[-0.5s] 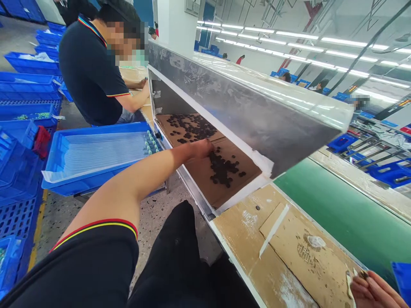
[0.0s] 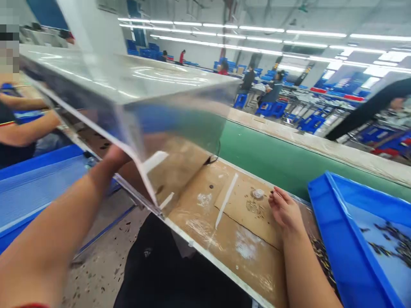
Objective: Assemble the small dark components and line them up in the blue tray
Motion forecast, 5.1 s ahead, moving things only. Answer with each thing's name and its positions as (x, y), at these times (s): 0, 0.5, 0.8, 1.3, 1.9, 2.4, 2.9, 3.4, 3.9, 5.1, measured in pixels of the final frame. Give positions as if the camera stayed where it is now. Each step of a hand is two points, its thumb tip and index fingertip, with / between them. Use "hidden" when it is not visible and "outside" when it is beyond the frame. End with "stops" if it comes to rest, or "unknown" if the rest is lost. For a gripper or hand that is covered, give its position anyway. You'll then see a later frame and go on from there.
small black and yellow part: (272, 192) (270, 189) (275, 186) (271, 186) (263, 186) (264, 186) (275, 187) (262, 197) stops
small dark round disc: hidden hidden (246, 192) hidden hidden hidden (247, 189) (252, 192) (253, 193) (257, 195)
right hand: (272, 193)/(275, 188) (273, 189)/(273, 185) (278, 185)/(275, 184) (274, 186)/(271, 185) (267, 187)/(262, 184) (267, 187)/(263, 185) (278, 187)/(276, 184) (264, 202)/(263, 198) (258, 206)/(263, 199) (259, 204)/(260, 201)

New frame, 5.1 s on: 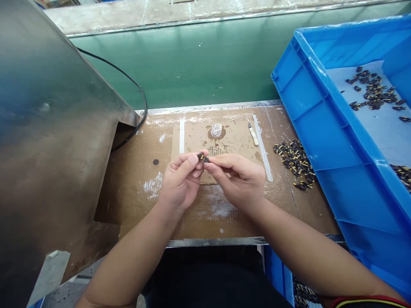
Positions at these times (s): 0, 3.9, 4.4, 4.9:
small black and yellow part: hidden hidden (243, 143) (221, 117)
left hand: (199, 158)/(200, 159) outside unknown

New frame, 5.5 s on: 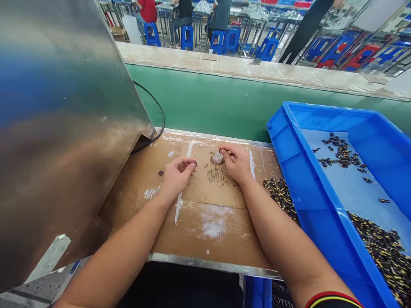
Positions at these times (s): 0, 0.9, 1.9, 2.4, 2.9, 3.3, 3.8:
small black and yellow part: (220, 150) (223, 149) (219, 172) (216, 177) stops
small dark round disc: (195, 163) (198, 165) (208, 168) (211, 170) (213, 172) (214, 174) (217, 175)
left hand: (198, 164)/(195, 163) (200, 167)/(198, 162) (208, 167)/(205, 169) (209, 171)/(208, 171) (213, 174)/(210, 174) (215, 176)/(211, 176) (218, 180)/(217, 176)
right hand: (223, 151)/(218, 149) (227, 149)/(225, 148) (222, 176)/(221, 171) (217, 184)/(218, 179) (218, 183)/(219, 180) (219, 182)/(217, 181) (222, 181)/(219, 181)

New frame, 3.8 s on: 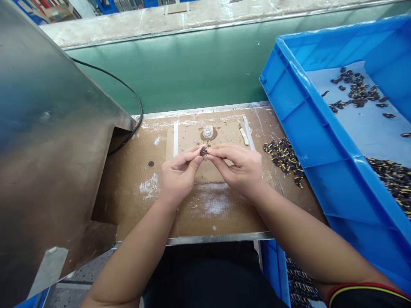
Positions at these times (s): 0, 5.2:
right hand: (210, 157)/(206, 158) (234, 113)/(232, 113)

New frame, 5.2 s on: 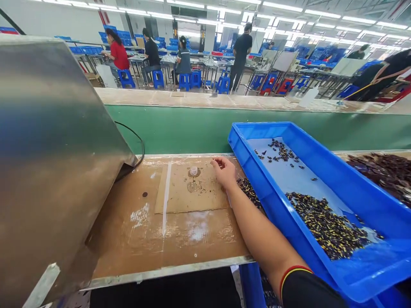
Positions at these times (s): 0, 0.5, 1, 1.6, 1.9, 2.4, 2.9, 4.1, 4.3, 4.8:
small black and yellow part: (213, 160) (208, 162) (197, 162) (193, 165) (192, 166) (195, 164) (199, 177) (190, 183) stops
right hand: (212, 160)/(211, 159) (208, 163)/(207, 162) (198, 160)/(198, 161) (194, 166)/(192, 165) (194, 166)/(192, 165) (198, 164)/(198, 163) (199, 173)/(199, 176) (194, 190)/(192, 184) stops

